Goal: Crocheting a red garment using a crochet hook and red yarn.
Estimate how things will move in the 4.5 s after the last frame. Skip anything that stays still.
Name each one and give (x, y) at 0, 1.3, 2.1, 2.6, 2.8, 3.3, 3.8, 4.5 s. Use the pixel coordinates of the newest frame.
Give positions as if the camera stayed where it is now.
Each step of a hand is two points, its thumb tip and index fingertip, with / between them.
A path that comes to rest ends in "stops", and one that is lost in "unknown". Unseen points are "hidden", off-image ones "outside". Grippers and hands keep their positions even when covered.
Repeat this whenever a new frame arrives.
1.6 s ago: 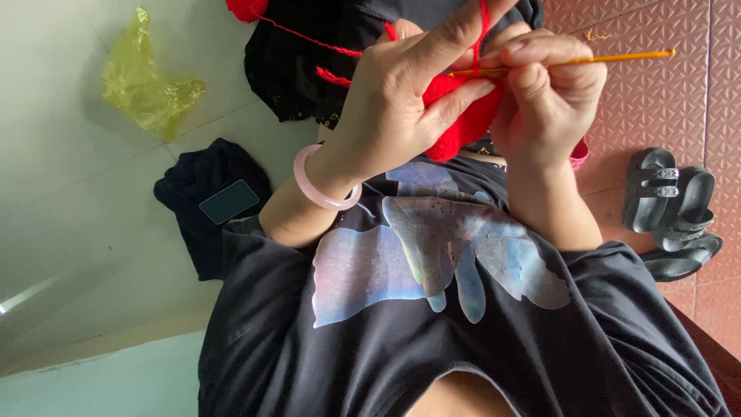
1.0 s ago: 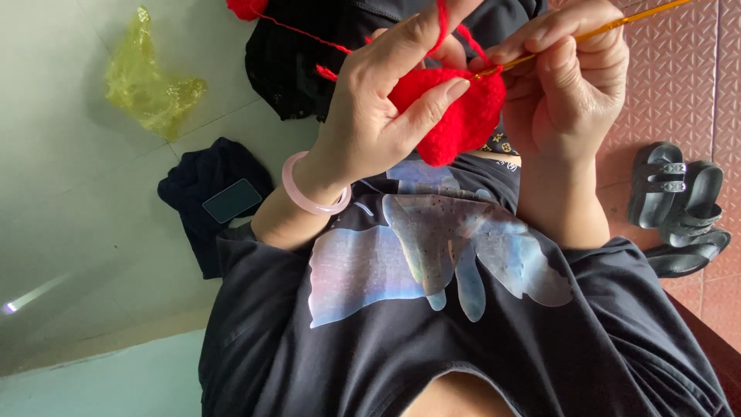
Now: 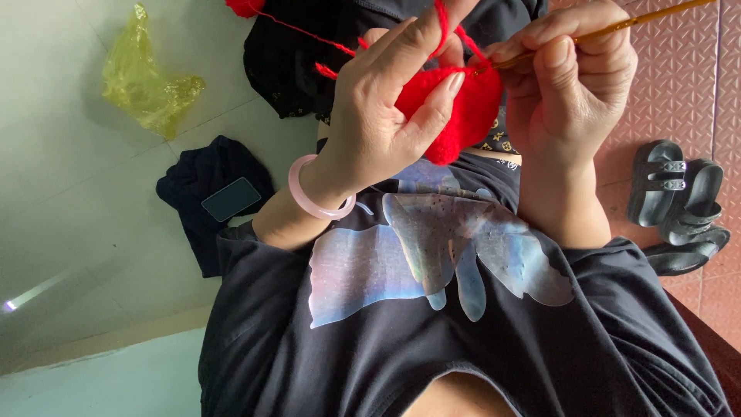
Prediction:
orange-gold crochet hook: (593, 34) (610, 95) (604, 46) (576, 22) (531, 13) (582, 40) (618, 81) (573, 44)
red crocheted piece: (454, 111) (488, 105) (479, 103) (507, 56) (489, 58) (458, 97) (435, 120) (450, 105)
left hand: (456, 70)/(463, 6) (496, 58)/outside (497, 60)/outside (478, 35)/(499, 29) (459, 45)/(493, 3) (479, 67)/outside (469, 94)/(474, 1) (488, 72)/(495, 2)
right hand: (554, 41)/(539, 39) (584, 78)/(582, 73) (576, 43)/(560, 46) (568, 6)/outside (538, 3)/outside (557, 38)/(548, 27) (546, 76)/(518, 72) (525, 60)/(518, 64)

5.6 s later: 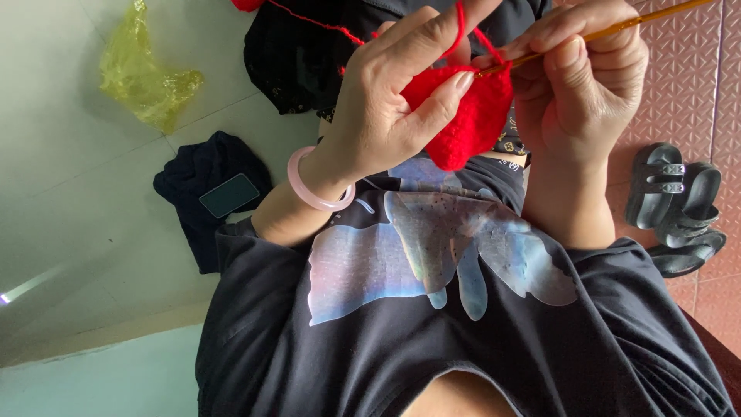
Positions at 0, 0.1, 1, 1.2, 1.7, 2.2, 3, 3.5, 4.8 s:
orange-gold crochet hook: (596, 35) (599, 35) (595, 36) (595, 35) (603, 42) (608, 66) (590, 88) (620, 92) (537, 14)
red crocheted piece: (464, 115) (465, 115) (464, 108) (468, 110) (469, 111) (475, 104) (495, 103) (466, 91) (495, 53)
left hand: (467, 72)/outside (465, 69)/outside (462, 56)/outside (464, 56)/outside (461, 61)/(493, 1) (449, 52)/(492, 6) (507, 53)/outside (474, 40)/outside (461, 31)/(492, 6)
right hand: (567, 36)/(548, 40) (566, 35)/(547, 42) (571, 31)/(549, 41) (571, 35)/(551, 44) (572, 38)/(550, 47) (552, 53)/(540, 51) (569, 68)/(563, 56) (584, 68)/(570, 78) (548, 10)/outside

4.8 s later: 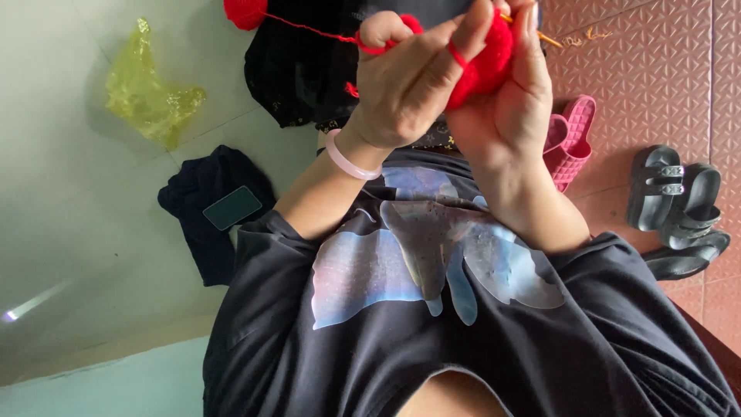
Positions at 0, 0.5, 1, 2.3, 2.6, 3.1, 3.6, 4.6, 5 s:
orange-gold crochet hook: (521, 25) (579, 58) (591, 69) (584, 143) (575, 102) (536, 45) (536, 40) (536, 48) (527, 51)
red crocheted piece: (480, 64) (447, 110) (433, 131) (417, 140) (411, 143) (433, 117) (430, 118) (442, 114) (442, 118)
left hand: (448, 43)/(475, 20) (477, 81)/(471, 6) (466, 103)/(489, 44) (454, 123)/(488, 66) (445, 129)/(491, 78) (475, 91)/(495, 27) (469, 94)/(491, 22) (461, 77)/(472, 20) (450, 77)/(467, 20)
right hand: (531, 21)/(517, 8) (557, 61)/(544, 45) (556, 64)/(555, 64) (519, 106)/(501, 122) (527, 107)/(506, 105) (531, 46)/(515, 51) (523, 40)/(511, 41) (510, 55)/(493, 56) (527, 44)/(510, 53)

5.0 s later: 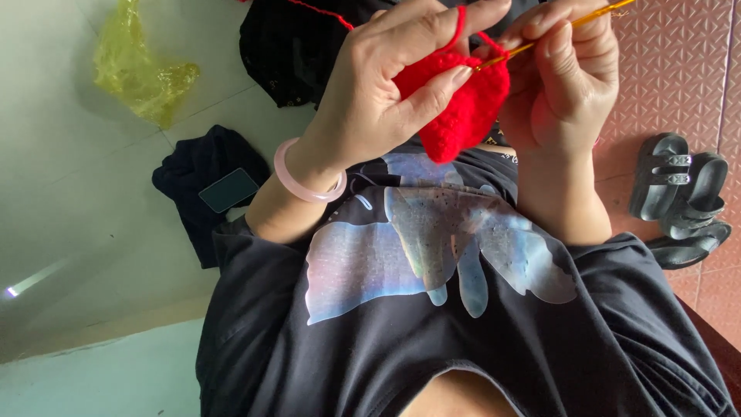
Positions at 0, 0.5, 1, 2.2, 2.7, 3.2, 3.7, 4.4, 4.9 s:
orange-gold crochet hook: (556, 32) (573, 34) (550, 45) (620, 51) (583, 133) (615, 112) (625, 58) (607, 31) (561, 9)
red crocheted piece: (459, 107) (466, 112) (477, 117) (471, 117) (469, 93) (485, 105) (474, 88) (516, 61) (489, 52)
left hand: (470, 61)/outside (469, 71)/(480, 17) (467, 89)/(483, 49) (460, 69)/(487, 9) (482, 53)/outside (492, 59)/outside (484, 30)/outside (483, 25)/(525, 16) (492, 21)/outside
right hand: (556, 25)/(535, 35) (582, 21)/(558, 31) (560, 33)/(540, 35) (572, 53)/(558, 49) (555, 96)/(533, 64) (582, 84)/(577, 77) (598, 44)/(589, 47) (589, 8)/outside (558, 2)/outside

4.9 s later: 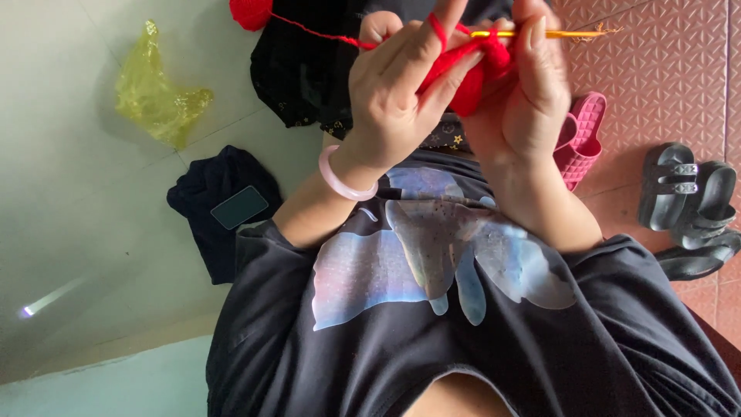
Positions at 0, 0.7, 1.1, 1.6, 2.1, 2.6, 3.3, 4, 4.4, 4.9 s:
orange-gold crochet hook: (538, 34) (535, 45) (585, 73) (589, 89) (575, 64) (534, 47) (557, 51) (574, 63) (581, 68) (554, 64)
red crocheted piece: (472, 74) (459, 100) (443, 125) (426, 158) (425, 149) (449, 117) (444, 118) (436, 127) (440, 128) (446, 125)
left hand: (475, 47)/outside (462, 65)/(456, 6) (467, 95)/(464, 35) (459, 140)/(492, 84) (462, 138)/(494, 77) (480, 85)/(495, 49) (480, 93)/(492, 24) (464, 92)/(480, 31) (471, 94)/(491, 37) (482, 100)/(491, 37)
right hand: (535, 28)/(523, 14) (529, 42)/(518, 25) (543, 75)/(533, 61) (543, 105)/(528, 100) (547, 70)/(538, 71) (533, 41)/(533, 25) (537, 50)/(523, 46) (533, 70)/(521, 61) (535, 77)/(520, 65) (501, 71)/(494, 72)

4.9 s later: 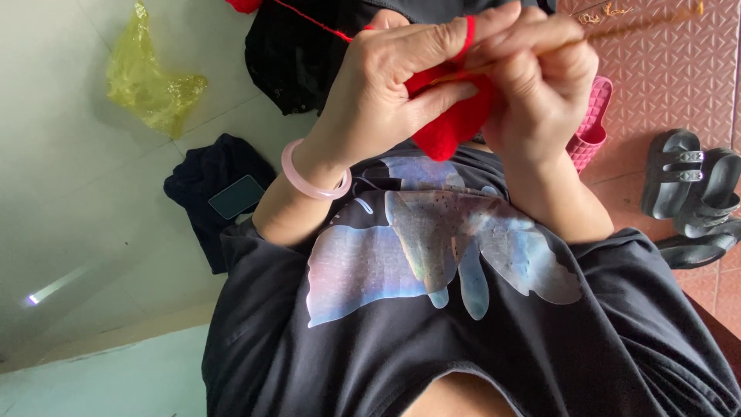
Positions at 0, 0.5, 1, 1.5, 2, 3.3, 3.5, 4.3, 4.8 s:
orange-gold crochet hook: (567, 44) (532, 31) (539, 25) (551, 37) (554, 53) (557, 47) (564, 46) (590, 82) (571, 117)
red crocheted piece: (449, 111) (453, 105) (484, 101) (468, 116) (458, 112) (449, 124) (450, 124) (461, 117) (459, 99)
left hand: (487, 84)/(498, 15) (474, 67)/(489, 13) (447, 102)/(476, 84) (420, 93)/(464, 28) (480, 80)/(460, 18) (461, 80)/(438, 16) (455, 80)/(441, 16) (450, 65)/(456, 23) (463, 67)/outside
right hand: (509, 52)/(501, 53) (529, 25)/(521, 21) (556, 13)/(553, 8) (563, 26)/(559, 18) (523, 64)/(516, 50) (535, 50)/(527, 48) (536, 49)/(528, 46) (528, 63)/(531, 74) (518, 79)/(520, 65)

